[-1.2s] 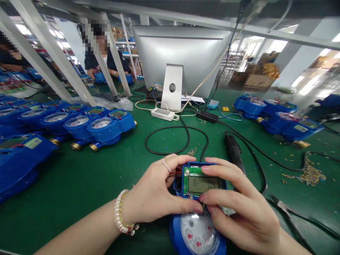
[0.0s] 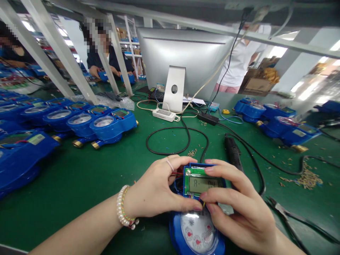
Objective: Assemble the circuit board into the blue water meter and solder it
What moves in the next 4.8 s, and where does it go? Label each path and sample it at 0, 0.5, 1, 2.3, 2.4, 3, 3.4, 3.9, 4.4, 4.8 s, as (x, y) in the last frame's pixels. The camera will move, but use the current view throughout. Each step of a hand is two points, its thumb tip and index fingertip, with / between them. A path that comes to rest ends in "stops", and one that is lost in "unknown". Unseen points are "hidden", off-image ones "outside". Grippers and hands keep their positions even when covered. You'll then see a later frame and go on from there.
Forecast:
left hand: (204, 214)/(203, 164) (202, 208)/(200, 165) (203, 206)/(198, 163) (201, 208)/(199, 164) (201, 209)/(199, 165) (202, 214)/(200, 164) (203, 214)/(200, 166) (205, 211)/(199, 164) (202, 213)/(201, 165) (201, 214)/(201, 166)
right hand: (215, 195)/(205, 199) (214, 209)/(209, 200) (210, 201)/(209, 201) (213, 199)/(207, 203) (213, 199)/(205, 201) (211, 204)/(204, 199) (209, 203)/(206, 203) (211, 204)/(207, 204) stops

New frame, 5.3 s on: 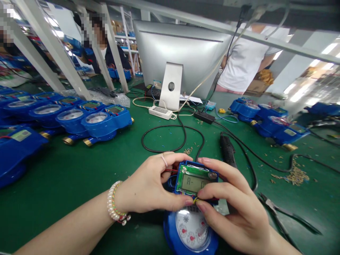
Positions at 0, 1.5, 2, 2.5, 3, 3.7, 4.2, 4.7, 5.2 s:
left hand: (191, 205)/(196, 164) (186, 196)/(195, 164) (189, 196)/(194, 162) (189, 200)/(194, 164) (186, 196)/(192, 161) (187, 198)/(191, 162) stops
right hand: (204, 198)/(199, 197) (208, 204)/(203, 201) (207, 198)/(202, 198) (206, 200)/(198, 201) (204, 197)/(199, 197) (205, 200)/(198, 201) (205, 199)/(197, 200) (205, 199)/(196, 199) (205, 203)/(203, 202)

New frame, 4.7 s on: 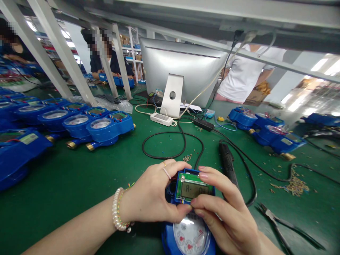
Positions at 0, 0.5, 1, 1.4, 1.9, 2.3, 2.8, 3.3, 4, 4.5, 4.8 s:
left hand: (186, 203)/(191, 169) (187, 205)/(190, 169) (185, 206)/(191, 173) (188, 205)/(192, 172) (191, 201)/(191, 166) (193, 201)/(193, 166) (189, 199)/(191, 165) (186, 198)/(189, 164) stops
right hand: (204, 205)/(195, 205) (204, 210)/(202, 208) (204, 209)/(198, 207) (206, 206)/(202, 200) (207, 200)/(202, 200) (207, 200)/(200, 201) (205, 199)/(199, 200) (205, 200)/(201, 200) (205, 200)/(198, 200) (204, 199)/(200, 202) (206, 202)/(200, 205)

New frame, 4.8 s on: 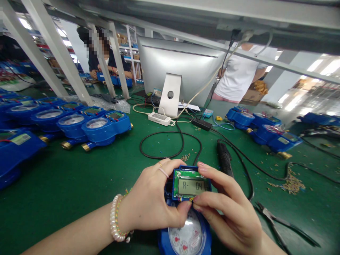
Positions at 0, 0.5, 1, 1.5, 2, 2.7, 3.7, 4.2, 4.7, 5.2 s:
green LCD circuit board in blue tray: (192, 183) (191, 185) (192, 186) (191, 186) (186, 175) (191, 179) (196, 182) (193, 182) stops
left hand: (183, 199)/(186, 164) (183, 198)/(186, 164) (183, 200)/(187, 165) (181, 198)/(185, 163) (181, 188)/(178, 158) (185, 193)/(183, 160) (187, 199)/(191, 163) (188, 199)/(188, 163) (188, 201)/(187, 163) (189, 202)/(189, 166)
right hand: (203, 202)/(197, 205) (201, 202)/(194, 202) (202, 205)/(193, 202) (214, 208)/(210, 202) (214, 190)/(213, 193) (213, 207)/(209, 201) (205, 196)/(199, 199) (204, 200)/(202, 198) (207, 202)/(201, 201) (205, 201)/(197, 203)

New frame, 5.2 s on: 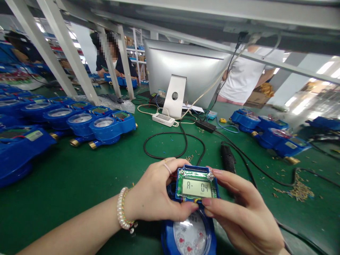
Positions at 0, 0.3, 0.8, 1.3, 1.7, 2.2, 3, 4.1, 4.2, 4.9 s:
left hand: (193, 203)/(194, 168) (193, 205)/(193, 167) (192, 204)/(191, 164) (191, 203)/(190, 166) (193, 204)/(190, 167) (195, 207)/(191, 168) (192, 204)/(190, 166) (194, 210)/(195, 169) (194, 210)/(195, 169) (199, 218)/(196, 170)
right hand: (210, 204)/(202, 204) (211, 205)/(204, 205) (210, 202)/(200, 202) (207, 204)/(204, 197) (206, 202)/(213, 176) (205, 202)/(210, 179) (210, 205)/(201, 203) (208, 212)/(209, 212) (207, 212)/(208, 214) (209, 210)/(205, 210)

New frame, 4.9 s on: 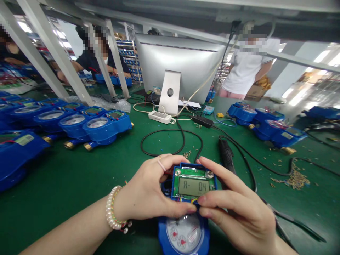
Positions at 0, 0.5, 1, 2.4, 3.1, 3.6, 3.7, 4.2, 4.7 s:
left hand: (195, 212)/(191, 165) (190, 204)/(189, 163) (193, 214)/(191, 171) (187, 204)/(190, 167) (186, 202)/(189, 164) (186, 202)/(186, 164) (187, 202)/(186, 164) (189, 205)/(187, 165) (194, 216)/(190, 169)
right hand: (204, 204)/(201, 204) (204, 206)/(196, 206) (200, 204)/(199, 175) (202, 208)/(198, 188) (202, 205)/(194, 208) (201, 204)/(193, 201) (202, 203)/(193, 202) stops

